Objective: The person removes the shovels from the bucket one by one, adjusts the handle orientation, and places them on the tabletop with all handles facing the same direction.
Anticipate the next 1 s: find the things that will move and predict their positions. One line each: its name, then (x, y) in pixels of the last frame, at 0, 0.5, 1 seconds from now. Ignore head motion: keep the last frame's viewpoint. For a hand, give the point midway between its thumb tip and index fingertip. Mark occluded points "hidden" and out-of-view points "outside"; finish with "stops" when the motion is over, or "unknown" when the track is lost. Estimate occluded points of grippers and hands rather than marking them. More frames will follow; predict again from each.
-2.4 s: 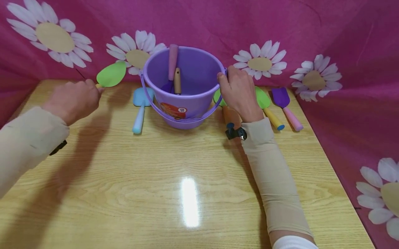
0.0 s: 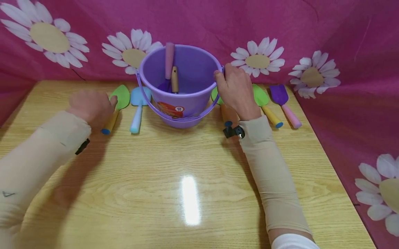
left hand: (115, 108) (109, 73) (141, 51)

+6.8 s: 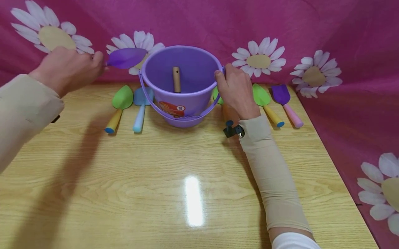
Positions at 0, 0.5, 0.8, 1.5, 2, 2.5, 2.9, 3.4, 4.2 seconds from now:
purple pointed shovel with pink handle: (108, 63) (93, 80) (87, 88) (93, 103) (94, 106) (96, 106) stops
left hand: (103, 70) (91, 87) (88, 94) (98, 111) (98, 115) (102, 114) (102, 109) (92, 85) (136, 54)

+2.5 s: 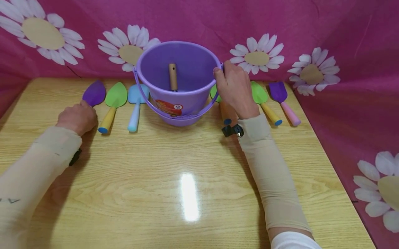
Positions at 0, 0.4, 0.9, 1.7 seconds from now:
left hand: (94, 112) (94, 108) (83, 82) (130, 50)

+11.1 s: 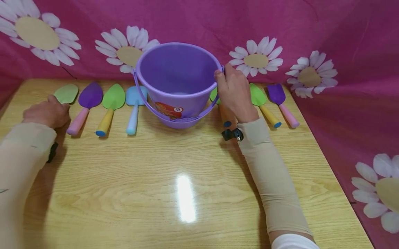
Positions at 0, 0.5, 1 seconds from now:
left hand: (66, 104) (65, 105) (55, 97)

